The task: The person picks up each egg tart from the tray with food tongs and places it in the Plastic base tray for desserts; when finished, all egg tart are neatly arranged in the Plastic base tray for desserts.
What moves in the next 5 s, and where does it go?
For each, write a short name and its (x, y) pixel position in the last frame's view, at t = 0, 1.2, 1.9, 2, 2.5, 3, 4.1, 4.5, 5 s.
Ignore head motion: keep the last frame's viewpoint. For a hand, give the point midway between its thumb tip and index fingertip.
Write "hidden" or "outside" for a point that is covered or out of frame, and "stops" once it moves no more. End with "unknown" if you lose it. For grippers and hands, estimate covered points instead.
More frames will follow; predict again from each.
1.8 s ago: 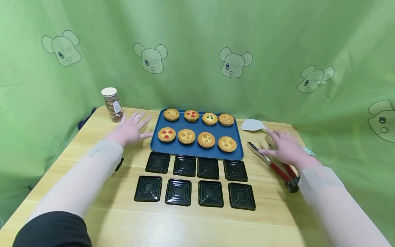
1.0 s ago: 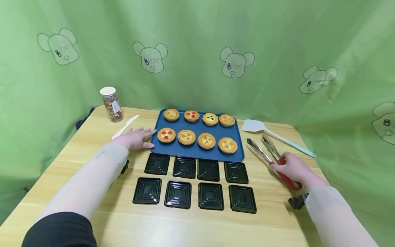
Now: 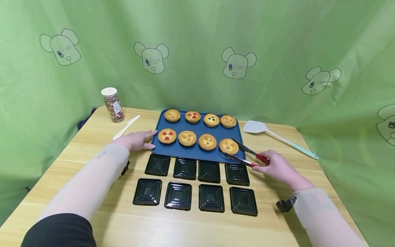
metal tongs with red handles: (246, 155) (262, 168) (259, 181) (259, 181) (262, 178) (248, 153) (223, 148) (224, 147) (231, 162)
egg tart with yellow fruit wedges: (229, 146) (240, 156) (238, 172) stops
egg tart with yellow fruit wedges: (207, 142) (207, 142) (207, 142) (207, 142) (207, 142) (207, 142) (207, 142) (208, 140) (211, 156)
right hand: (263, 161) (280, 172) (278, 185) (278, 185) (281, 183) (266, 158) (241, 150) (242, 149) (250, 163)

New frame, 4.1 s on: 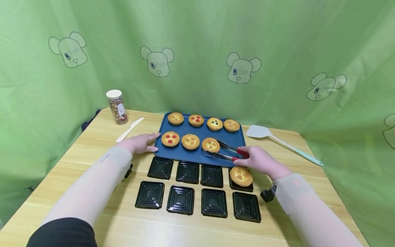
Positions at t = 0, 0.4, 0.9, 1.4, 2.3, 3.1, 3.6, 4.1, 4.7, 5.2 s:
metal tongs with red handles: (226, 152) (228, 151) (235, 167) (232, 177) (235, 167) (209, 143) (206, 145) (207, 148) (208, 166) (207, 169)
egg tart with yellow fruit wedges: (210, 145) (212, 144) (214, 160) (212, 173) stops
egg tart with yellow fruit wedges: (191, 141) (191, 141) (191, 141) (191, 141) (191, 141) (191, 141) (191, 141) (190, 144) (188, 165) (188, 169)
right hand: (244, 154) (246, 153) (254, 168) (252, 178) (253, 169) (226, 145) (224, 146) (226, 149) (228, 165) (227, 170)

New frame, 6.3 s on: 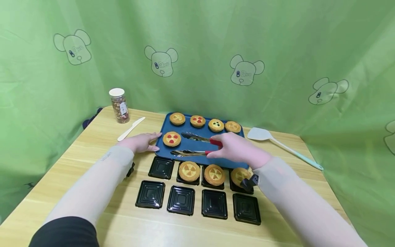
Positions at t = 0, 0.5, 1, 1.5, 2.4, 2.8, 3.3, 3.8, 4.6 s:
metal tongs with red handles: (197, 145) (187, 141) (186, 143) (182, 148) (180, 166) (181, 162) (188, 130) (187, 120) (185, 122)
egg tart with red berries: (172, 139) (172, 139) (171, 139) (165, 145) (163, 165) stops
right hand: (217, 146) (205, 144) (202, 145) (202, 149) (201, 169) (201, 163) (207, 135) (205, 127) (202, 128)

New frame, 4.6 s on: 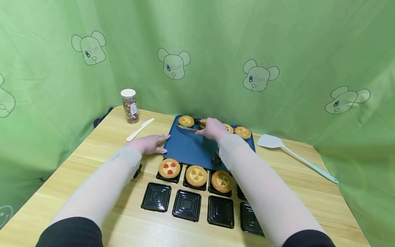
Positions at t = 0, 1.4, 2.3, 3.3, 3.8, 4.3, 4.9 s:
metal tongs with red handles: (194, 126) (190, 162) (178, 198) (185, 179) (221, 125) (218, 126) (216, 127)
egg tart with yellow fruit wedges: (186, 121) (167, 157) (156, 196) stops
right hand: (211, 133) (211, 164) (200, 196) (207, 180) (237, 133) (235, 135) (233, 136)

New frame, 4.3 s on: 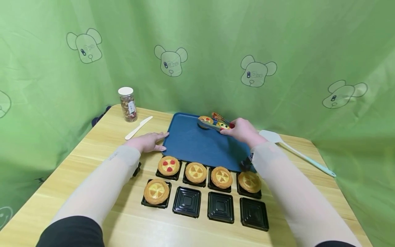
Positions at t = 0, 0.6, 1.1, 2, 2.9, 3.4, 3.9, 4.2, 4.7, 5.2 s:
metal tongs with red handles: (217, 123) (215, 123) (214, 124) (209, 135) (210, 202) (208, 206) (209, 206) (210, 208) (212, 206) (246, 140)
egg tart with red berries: (206, 122) (206, 122) (205, 122) (193, 130) (188, 197) stops
right hand: (234, 131) (232, 133) (229, 131) (226, 139) (232, 203) (230, 207) (230, 209) (232, 210) (234, 207) (262, 148)

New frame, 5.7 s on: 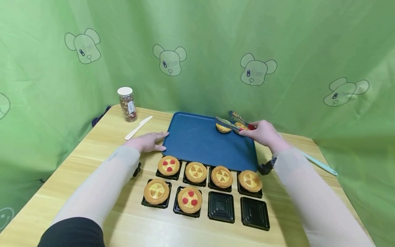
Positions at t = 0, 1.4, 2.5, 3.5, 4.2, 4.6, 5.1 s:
metal tongs with red handles: (236, 123) (232, 129) (252, 212) (246, 215) (275, 177) (269, 131) (256, 130)
egg tart with blueberries: (223, 126) (219, 124) (226, 199) (221, 206) stops
right hand: (253, 129) (249, 133) (273, 218) (267, 223) (293, 185) (287, 140) (272, 137)

